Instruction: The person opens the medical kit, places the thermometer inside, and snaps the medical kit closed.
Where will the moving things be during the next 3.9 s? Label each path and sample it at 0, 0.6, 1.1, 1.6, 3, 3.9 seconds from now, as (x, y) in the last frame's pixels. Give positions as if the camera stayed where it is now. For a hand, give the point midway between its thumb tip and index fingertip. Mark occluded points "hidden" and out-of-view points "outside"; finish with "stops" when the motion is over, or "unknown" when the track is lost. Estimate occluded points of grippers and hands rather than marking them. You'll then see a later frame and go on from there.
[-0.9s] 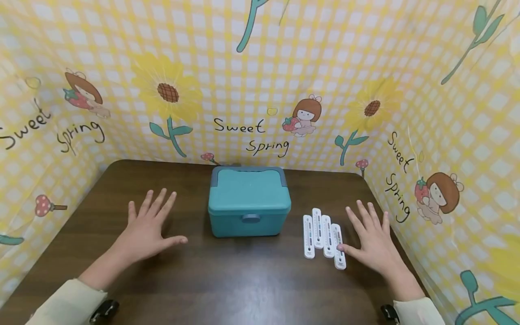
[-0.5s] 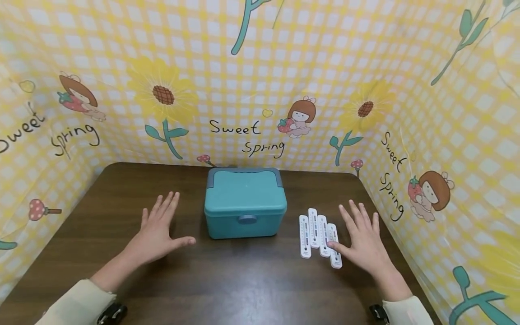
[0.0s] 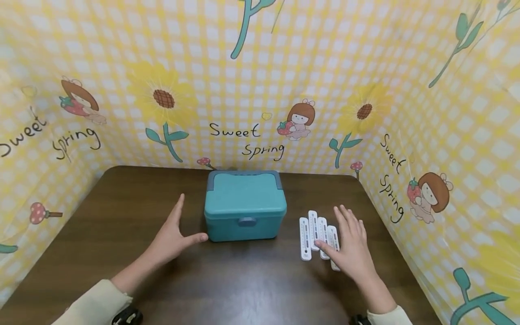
left hand: (186, 211) (201, 209) (205, 206) (209, 205) stops
right hand: (315, 222) (296, 221) (272, 222) (252, 222) (238, 217) (238, 218)

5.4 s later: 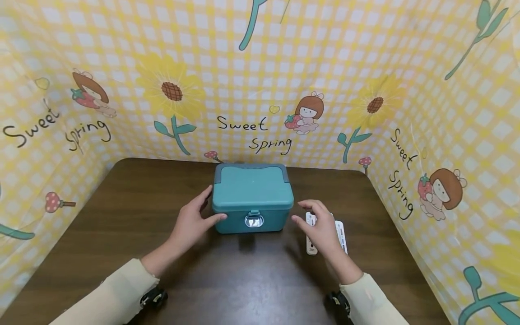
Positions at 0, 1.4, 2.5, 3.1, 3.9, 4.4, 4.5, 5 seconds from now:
teal medical kit box: (253, 199) (255, 198) (255, 191) (255, 186) (254, 187) (254, 191) stops
left hand: (212, 199) (213, 190) (215, 161) (216, 162) (214, 170) (214, 173) stops
right hand: (285, 210) (284, 197) (283, 167) (279, 167) (278, 172) (278, 177) stops

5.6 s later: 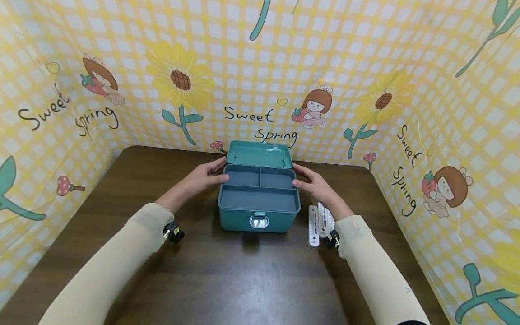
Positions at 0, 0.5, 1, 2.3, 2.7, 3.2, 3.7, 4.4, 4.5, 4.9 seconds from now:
white cased thermometer: (344, 239) (344, 239) (344, 239) (344, 239) (344, 239) (344, 239) (351, 234) (358, 219) (356, 212) (341, 191)
left hand: (219, 166) (219, 167) (217, 179) (225, 193) stops
right hand: (283, 172) (283, 174) (291, 179) (335, 220) (339, 232) (338, 241) (333, 250) (348, 235) (347, 228) (339, 207)

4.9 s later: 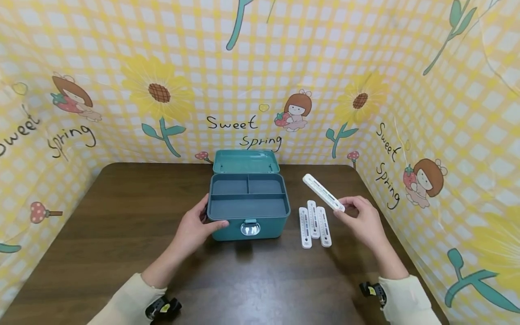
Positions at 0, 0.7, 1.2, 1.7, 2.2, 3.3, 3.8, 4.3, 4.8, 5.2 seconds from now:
white cased thermometer: (323, 193) (307, 186) (287, 190) (273, 200) (265, 206) (245, 210) (237, 212) stops
right hand: (327, 207) (315, 193) (296, 192) (283, 198) (275, 202) (257, 208) (250, 212) (250, 212) (268, 196) (289, 196)

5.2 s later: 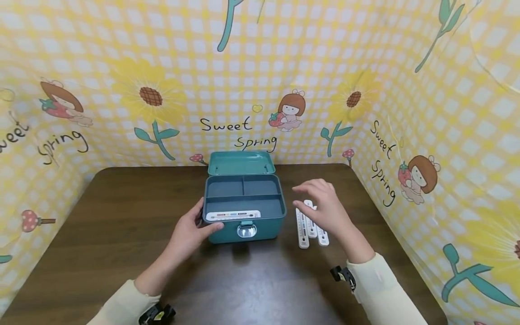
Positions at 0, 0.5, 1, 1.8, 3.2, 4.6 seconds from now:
white cased thermometer: (322, 230) (322, 230) (322, 230) (321, 225) (319, 195) (273, 198)
right hand: (284, 197) (304, 211) (312, 223) (313, 237) (324, 209) (283, 197)

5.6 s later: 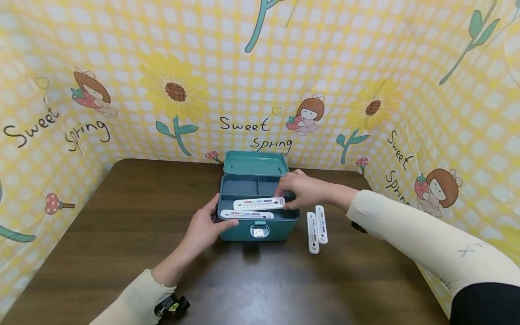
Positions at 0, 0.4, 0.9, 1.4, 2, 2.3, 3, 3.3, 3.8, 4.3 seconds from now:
white cased thermometer: (259, 203) (250, 205) stops
right hand: (271, 203) (261, 205) (258, 206) (258, 207) (278, 191) (299, 193) (320, 213) (321, 221) (320, 229) (316, 235)

